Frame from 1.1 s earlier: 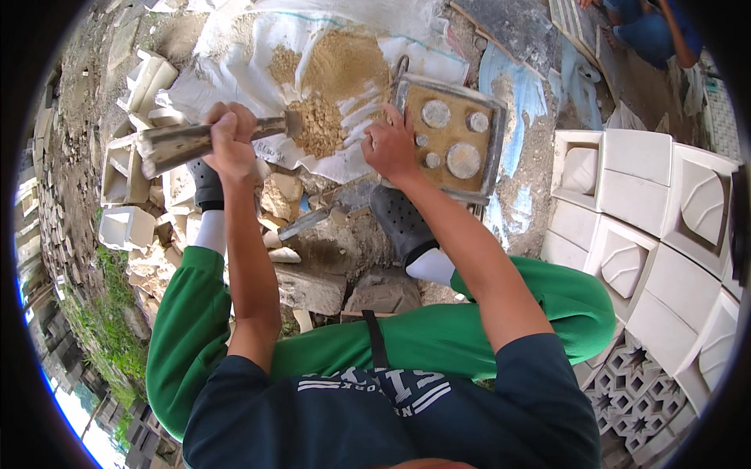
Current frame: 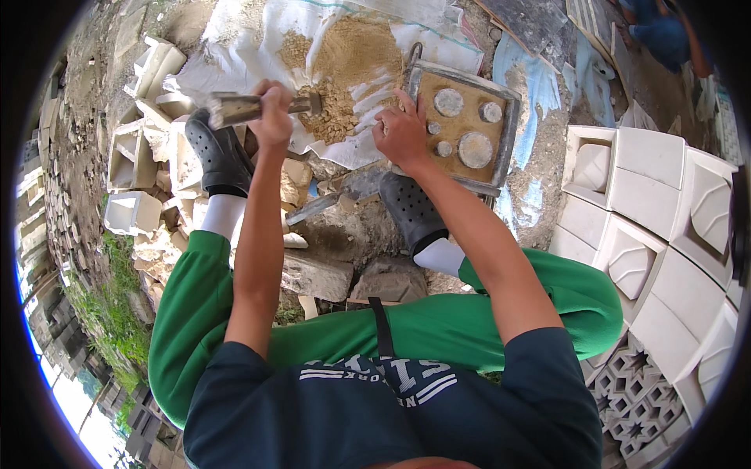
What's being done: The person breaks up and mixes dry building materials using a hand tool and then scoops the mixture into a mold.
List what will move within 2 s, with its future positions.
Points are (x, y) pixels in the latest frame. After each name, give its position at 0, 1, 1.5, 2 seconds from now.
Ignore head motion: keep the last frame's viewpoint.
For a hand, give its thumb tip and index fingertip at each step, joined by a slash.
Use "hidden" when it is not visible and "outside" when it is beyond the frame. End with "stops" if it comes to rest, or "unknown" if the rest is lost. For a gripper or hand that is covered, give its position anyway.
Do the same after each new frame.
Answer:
metal hand tamper: (261, 107) (273, 81) (248, 76) (238, 83)
left hand: (273, 86)/(267, 102) (287, 65)/(282, 80) (266, 58)/(260, 76) (267, 61)/(262, 79)

